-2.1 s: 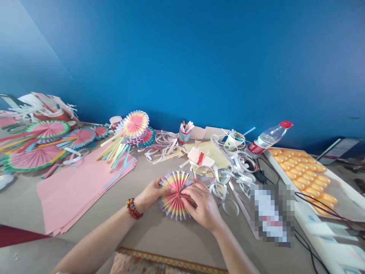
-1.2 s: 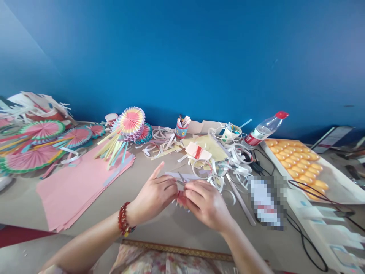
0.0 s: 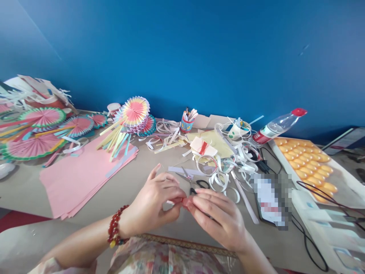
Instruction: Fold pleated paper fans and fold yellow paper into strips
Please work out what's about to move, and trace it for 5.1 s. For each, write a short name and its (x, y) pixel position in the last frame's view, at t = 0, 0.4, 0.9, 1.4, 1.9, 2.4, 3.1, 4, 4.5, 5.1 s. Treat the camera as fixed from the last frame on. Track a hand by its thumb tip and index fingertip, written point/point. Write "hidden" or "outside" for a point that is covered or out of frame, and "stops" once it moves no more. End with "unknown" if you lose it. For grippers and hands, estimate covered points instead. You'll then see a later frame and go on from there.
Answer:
pink, yellow and lilac pleated paper fan: (186, 203) (186, 204) (187, 204) (187, 205) (188, 202) (188, 201) (188, 199) (187, 189) (182, 186) (179, 194)
left hand: (178, 202)/(186, 203) (177, 204)/(183, 205) (182, 202)/(186, 204) (182, 203)/(188, 204) (181, 199)/(189, 200) (178, 203)/(187, 199) (178, 198)/(186, 197) (171, 180)/(168, 155) (180, 181)/(180, 179) (180, 185)/(182, 182)
right hand: (194, 206)/(188, 210) (194, 205)/(191, 210) (196, 204)/(191, 208) (197, 203)/(192, 209) (196, 203)/(191, 207) (197, 202)/(191, 205) (197, 200)/(193, 201) (208, 190)/(201, 189) (197, 187)/(191, 183) (190, 190)/(181, 186)

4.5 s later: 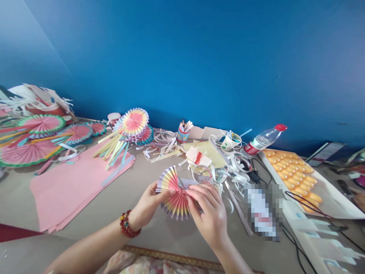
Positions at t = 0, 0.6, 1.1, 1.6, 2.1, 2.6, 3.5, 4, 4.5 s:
pink, yellow and lilac pleated paper fan: (177, 194) (175, 202) (177, 206) (176, 208) (176, 208) (176, 209) (176, 202) (175, 195) (172, 190)
left hand: (176, 190)/(175, 187) (176, 194)/(178, 191) (178, 194)/(181, 192) (177, 191)/(179, 192) (175, 191)/(179, 192) (175, 190)/(177, 190) (171, 191)/(177, 190) (172, 191)/(175, 188) (164, 186)/(165, 185)
right hand: (192, 195)/(186, 192) (186, 198)/(177, 194) (184, 201)/(184, 203) (181, 202)/(182, 204) (182, 201)/(183, 208) (182, 203)/(183, 209) (183, 196)/(184, 202) (184, 190)/(181, 194) (194, 202)/(197, 174)

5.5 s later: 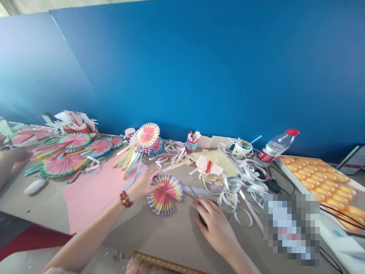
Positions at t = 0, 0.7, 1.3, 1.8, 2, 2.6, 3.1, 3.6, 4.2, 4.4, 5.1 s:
pink, yellow and lilac pleated paper fan: (165, 193) (165, 195) (163, 195) (162, 196) (163, 195) (163, 195) (162, 195) (162, 195) (162, 195) (162, 196) (161, 184)
left hand: (164, 185)/(164, 172) (164, 202)/(167, 199) (159, 201)/(166, 198) (158, 200)/(165, 200) (158, 200)/(165, 200) (156, 200)/(164, 201) (158, 200)/(166, 197) (159, 201)/(166, 197) (158, 202)/(165, 199) (158, 202)/(165, 199) (155, 201)/(167, 189)
right hand: (200, 216)/(194, 208) (175, 182)/(172, 179) (166, 192)/(165, 191) (165, 194)/(166, 194) (166, 193)/(166, 192) (170, 189)/(170, 190) (166, 195)/(168, 193) (165, 195)/(167, 193) (168, 198)/(168, 194) (166, 196)/(168, 194) (210, 224)/(201, 210)

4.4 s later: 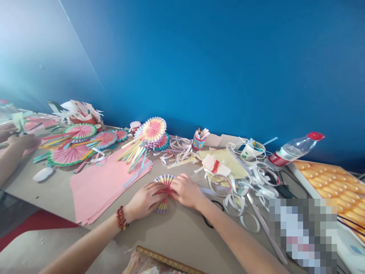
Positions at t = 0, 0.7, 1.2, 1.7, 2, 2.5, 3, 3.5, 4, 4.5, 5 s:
pink, yellow and lilac pleated paper fan: (166, 193) (165, 181) (163, 181) (165, 177) stops
left hand: (162, 198)/(170, 196) (159, 197)/(172, 186) (154, 195)/(168, 186) (170, 210)/(185, 199) (174, 220)/(187, 205) (232, 205)/(234, 197) (240, 176)/(237, 170) (238, 179)/(233, 170) (237, 178)/(233, 173) stops
right hand: (170, 193)/(172, 191) (214, 225)/(206, 210) (212, 214)/(207, 202) (251, 176)/(244, 171) (246, 179)/(241, 173) (244, 178)/(237, 170) (244, 176)/(239, 173) (249, 172)/(239, 166) (240, 167)/(240, 163) (238, 168)/(239, 165) (237, 166)/(238, 164)

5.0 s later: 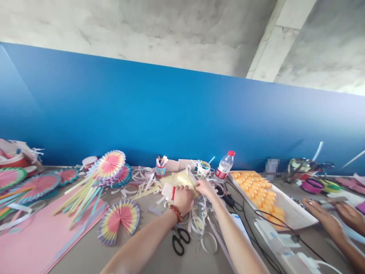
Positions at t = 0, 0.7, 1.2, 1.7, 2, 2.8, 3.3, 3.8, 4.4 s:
yellow paper sheet: (184, 180) (192, 183) (198, 184) (152, 265) outside outside (162, 244) (154, 262) (156, 254)
left hand: (194, 200)/(191, 196) (195, 201)/(190, 191) (175, 189)/(180, 191) (148, 245)/(157, 224) (152, 242)/(159, 220) (186, 236)/(188, 215) outside/(159, 264) outside/(138, 265) (149, 225)/(149, 227)
right hand: (194, 187)/(195, 184) (205, 171)/(206, 174) (219, 176)/(219, 179) (190, 273)/(183, 254) outside outside (189, 273)/(177, 270) outside outside

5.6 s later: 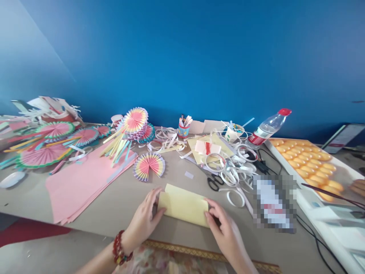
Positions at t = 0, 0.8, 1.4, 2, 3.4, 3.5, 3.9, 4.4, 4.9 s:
left hand: (162, 205)/(164, 190) (162, 209)/(170, 205) (189, 251)/(192, 213) (186, 246)/(191, 210) (184, 238)/(190, 209) (185, 238)/(190, 210) (184, 235)/(190, 210) (185, 242)/(190, 212) (184, 242)/(189, 213)
right hand: (208, 212)/(205, 202) (212, 212)/(204, 204) (210, 206)/(204, 200) (208, 206)/(202, 200) (210, 205)/(203, 200) (210, 206)/(203, 200) (211, 206)/(203, 200) (213, 207)/(204, 200) (185, 235)/(185, 211)

